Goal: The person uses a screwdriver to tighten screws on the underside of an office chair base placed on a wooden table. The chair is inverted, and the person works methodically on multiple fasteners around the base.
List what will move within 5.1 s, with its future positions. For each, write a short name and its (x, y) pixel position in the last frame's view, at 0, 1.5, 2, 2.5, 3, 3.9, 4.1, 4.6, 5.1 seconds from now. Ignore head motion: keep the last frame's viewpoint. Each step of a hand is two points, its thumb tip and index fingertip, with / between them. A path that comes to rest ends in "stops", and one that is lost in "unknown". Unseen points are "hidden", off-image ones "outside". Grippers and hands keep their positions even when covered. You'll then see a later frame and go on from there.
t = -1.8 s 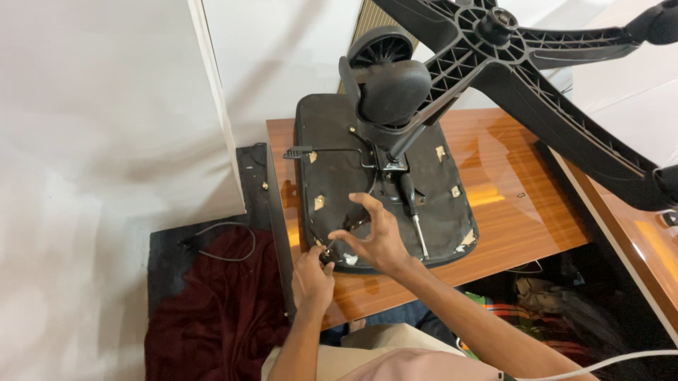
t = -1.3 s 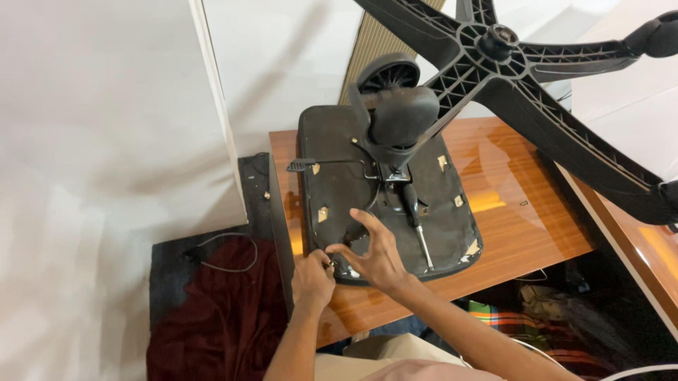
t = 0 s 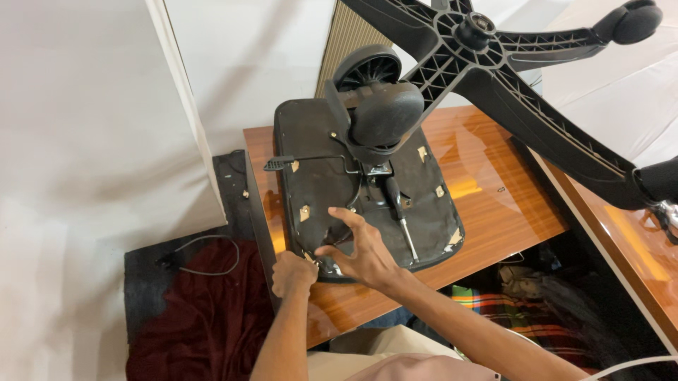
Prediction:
right hand: (321, 254)/(337, 210) (316, 250)/(331, 205) (325, 247)/(346, 200) (333, 240)/(353, 197) (324, 247)/(338, 202) (326, 245)/(347, 199) (325, 242)/(341, 196) (323, 247)/(347, 200) (331, 243)/(347, 197)

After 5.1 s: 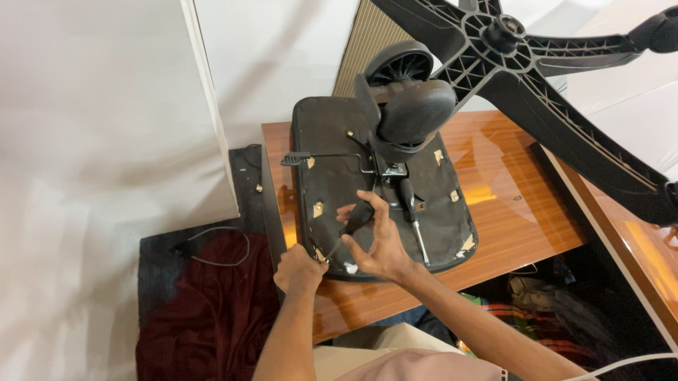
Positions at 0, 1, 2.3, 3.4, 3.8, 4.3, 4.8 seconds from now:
left hand: (327, 267)/(308, 263) (326, 266)/(302, 260) (327, 268)/(304, 261) (327, 266)/(304, 260) (326, 266)/(303, 260) (325, 268)/(308, 263) (315, 261)/(296, 237)

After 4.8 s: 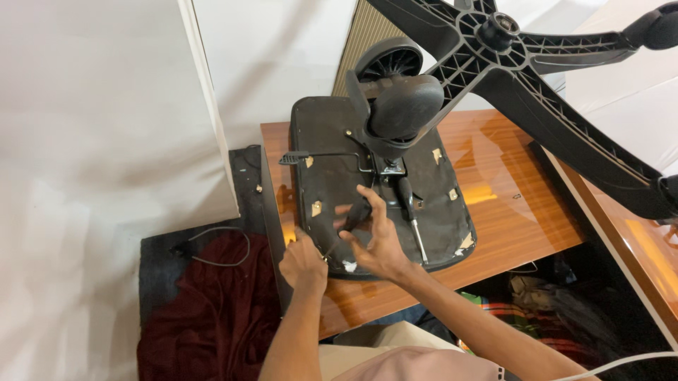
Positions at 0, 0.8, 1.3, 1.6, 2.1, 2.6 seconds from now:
left hand: (315, 258)/(297, 235) (328, 260)/(319, 246) stops
right hand: (338, 232)/(361, 188) (342, 230)/(360, 189) (341, 229)/(360, 183) (345, 231)/(362, 191) (341, 235)/(357, 196) (344, 236)/(377, 198)

